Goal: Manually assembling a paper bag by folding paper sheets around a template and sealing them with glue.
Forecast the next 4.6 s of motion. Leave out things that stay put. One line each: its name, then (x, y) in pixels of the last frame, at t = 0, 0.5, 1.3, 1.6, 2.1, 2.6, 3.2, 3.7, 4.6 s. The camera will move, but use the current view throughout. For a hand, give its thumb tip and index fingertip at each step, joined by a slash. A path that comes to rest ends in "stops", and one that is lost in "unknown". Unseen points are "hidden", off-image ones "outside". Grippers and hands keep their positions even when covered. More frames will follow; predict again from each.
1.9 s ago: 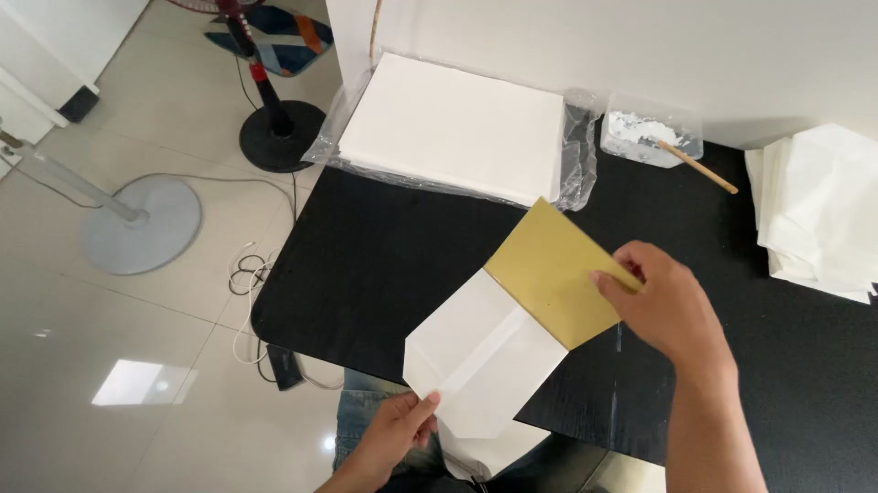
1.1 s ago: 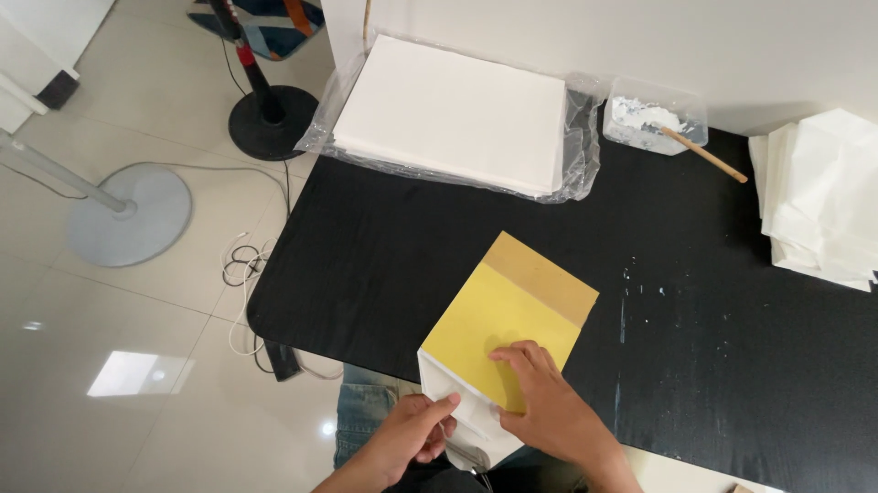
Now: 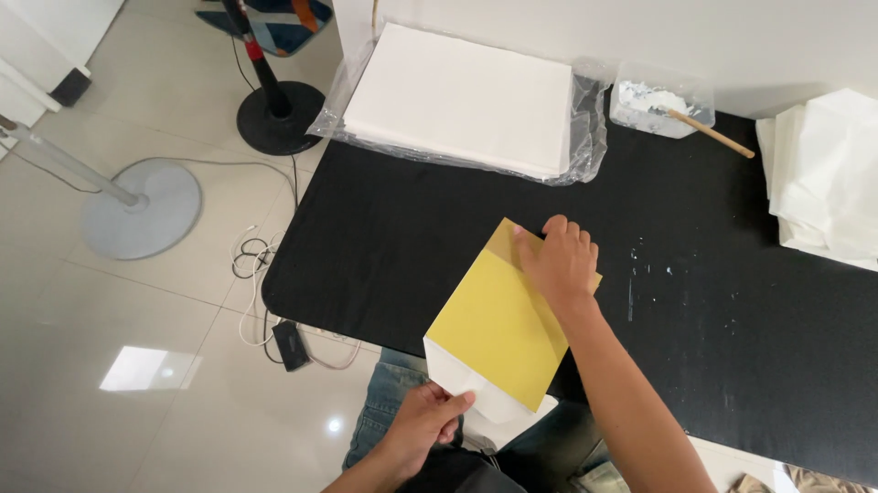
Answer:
yellow cardboard template: (510, 312) (512, 305) (511, 306) (518, 299) (515, 289) (519, 285) (518, 280) (520, 272) (511, 261)
white paper bag: (477, 393) (476, 380) (481, 390) (484, 383) (483, 375) (489, 379) (498, 385) (501, 387) (507, 385)
left hand: (475, 395)/(469, 399) (473, 387)/(463, 400) (474, 394)/(457, 409) (476, 402)/(454, 419) (460, 374)/(469, 414) (474, 385)/(478, 377) (480, 397)/(494, 412) (477, 398)/(480, 452) (459, 384)/(452, 360)
right hand: (520, 230)/(546, 235) (530, 208)/(547, 247) (524, 205)/(545, 242) (537, 196)/(551, 233) (528, 216)/(546, 207) (501, 257)/(529, 219) (499, 255)/(523, 212) (497, 248)/(521, 205) (575, 357)/(541, 310)

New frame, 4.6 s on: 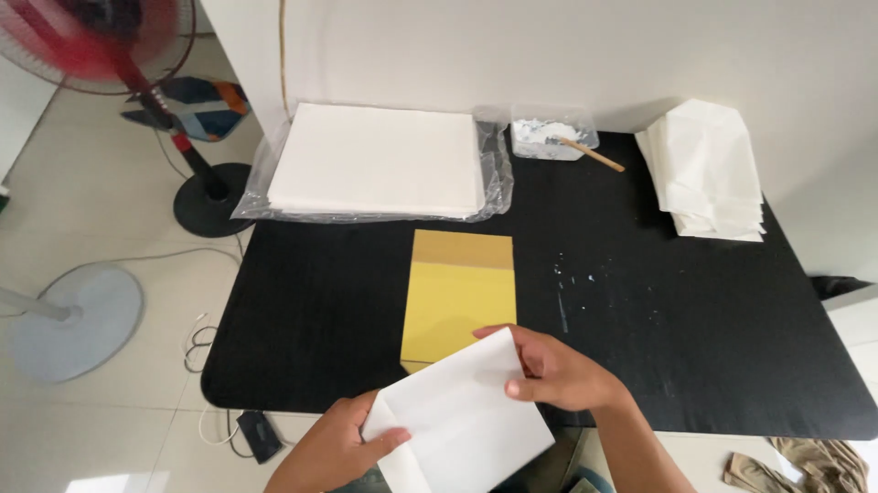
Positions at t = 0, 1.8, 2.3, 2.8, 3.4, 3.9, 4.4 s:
yellow cardboard template: (460, 301) (460, 301) (460, 301) (463, 311) (469, 327) (461, 347) (461, 316)
white paper bag: (460, 418) (707, 150) (706, 158) (713, 161) stops
right hand: (504, 377)/(475, 339) (696, 139)/(729, 114) (667, 135)/(708, 133) (718, 150)/(752, 135) (497, 370)/(532, 344) (474, 350)/(504, 314) (460, 288)/(491, 264)

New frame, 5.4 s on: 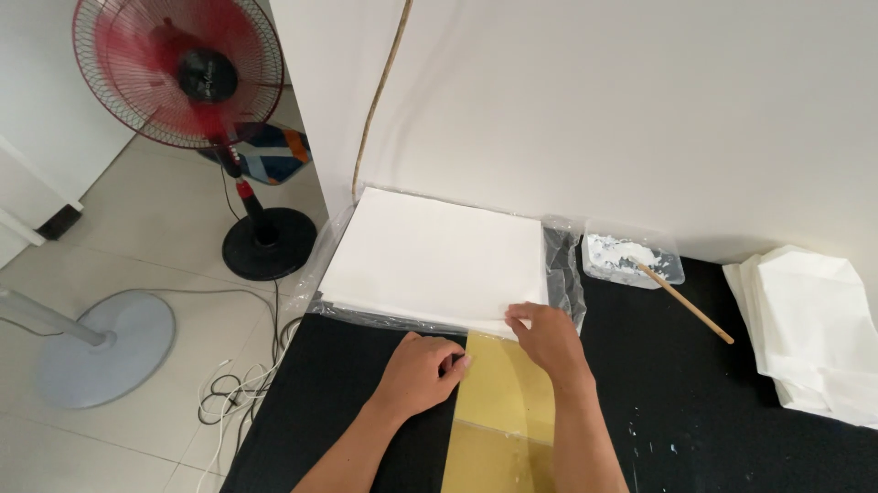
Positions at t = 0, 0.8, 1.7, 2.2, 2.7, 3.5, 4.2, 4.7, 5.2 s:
yellow cardboard template: (502, 438) (502, 438) (531, 476) outside outside (518, 486) (511, 488) outside outside
white paper sheet: (439, 257) (423, 278) outside outside outside outside outside stops
left hand: (464, 362)/(463, 356) (433, 332)/(433, 325) outside/(359, 478) outside/(389, 487) outside/(420, 450) (437, 477)/(420, 423) (449, 492)/(422, 422) stops
right hand: (513, 322)/(505, 318) (512, 344)/(515, 338) outside outside outside outside outside outside outside

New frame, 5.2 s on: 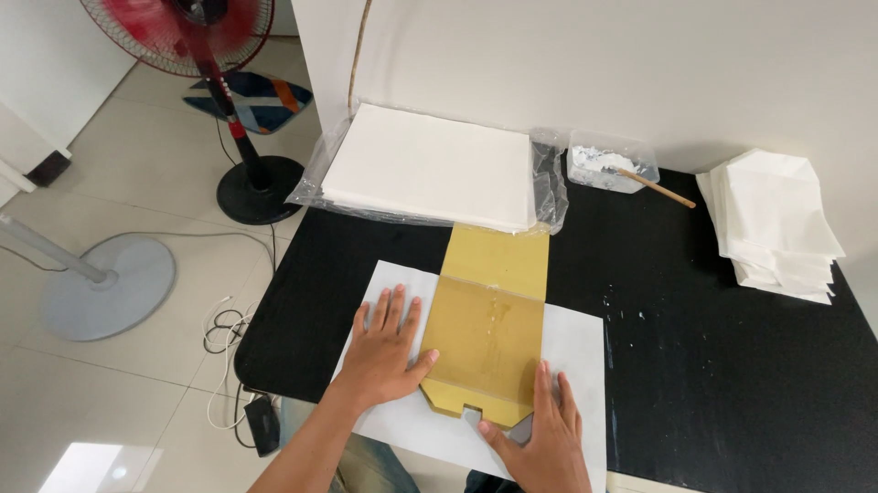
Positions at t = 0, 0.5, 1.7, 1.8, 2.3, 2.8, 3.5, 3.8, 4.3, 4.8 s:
white paper sheet: (466, 377) (466, 377) (466, 377) (466, 377) (466, 377) (470, 376) (490, 387) (486, 381) stops
left hand: (435, 352)/(416, 299) (436, 355)/(417, 302) (437, 356)/(429, 306) (438, 355)/(417, 302) (331, 380)/(312, 381) (395, 290)/(373, 306) (471, 304)/(458, 316) (467, 341)/(471, 313) (483, 354)/(479, 300) (483, 350)/(476, 295)
right hand: (479, 416)/(543, 364) (483, 417)/(539, 361) (500, 410)/(536, 359) (499, 411)/(533, 359) (499, 410)/(532, 360) (498, 412)/(532, 359) (500, 410)/(535, 357) (497, 411)/(533, 361) (495, 411)/(531, 355) (509, 389)/(532, 348)

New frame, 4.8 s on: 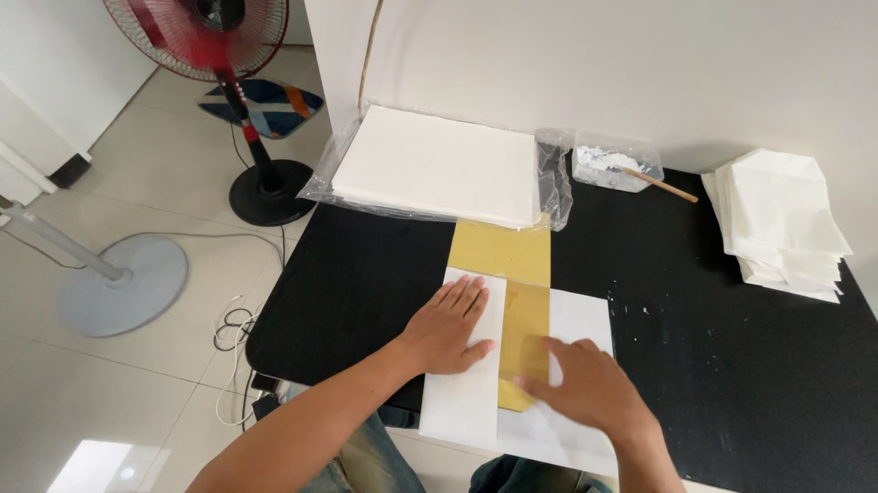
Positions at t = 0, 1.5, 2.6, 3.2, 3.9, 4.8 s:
left hand: (493, 342)/(486, 290) (412, 449)/(453, 415) (472, 371)/(476, 291) (486, 358)/(481, 289) (514, 406)/(522, 336) (524, 407)/(526, 341)
right hand: (518, 378)/(540, 341) (489, 301)/(524, 303) (545, 293)/(570, 295) (565, 321)/(568, 350) (594, 330)/(583, 346) (595, 336)/(587, 347)

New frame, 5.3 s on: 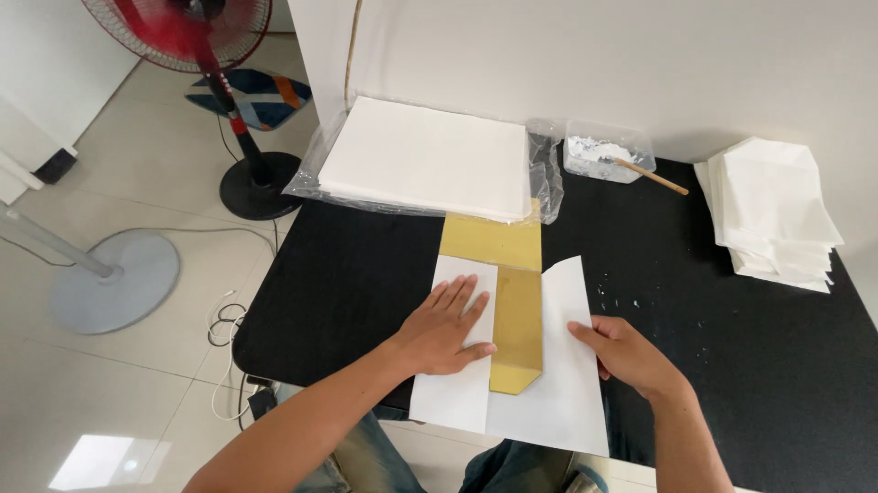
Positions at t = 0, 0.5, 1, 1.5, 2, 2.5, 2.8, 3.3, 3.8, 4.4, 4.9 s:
left hand: (496, 346)/(486, 298) (498, 328)/(487, 290) (507, 351)/(492, 291) (509, 365)/(497, 297) (501, 368)/(499, 287) (498, 373)/(501, 276) (498, 372)/(500, 276) (505, 375)/(497, 279) (507, 333)/(496, 279) (495, 341)/(500, 274) (492, 340)/(499, 275)
right hand: (574, 323)/(568, 345) (501, 315)/(513, 342) (499, 306)/(498, 332) (516, 341)/(508, 340) (532, 401)/(533, 354) (544, 446)/(540, 406) (552, 451)/(544, 420) (540, 322)/(539, 308) (536, 316)/(543, 291) (525, 462)/(530, 374) (420, 449)/(420, 374)

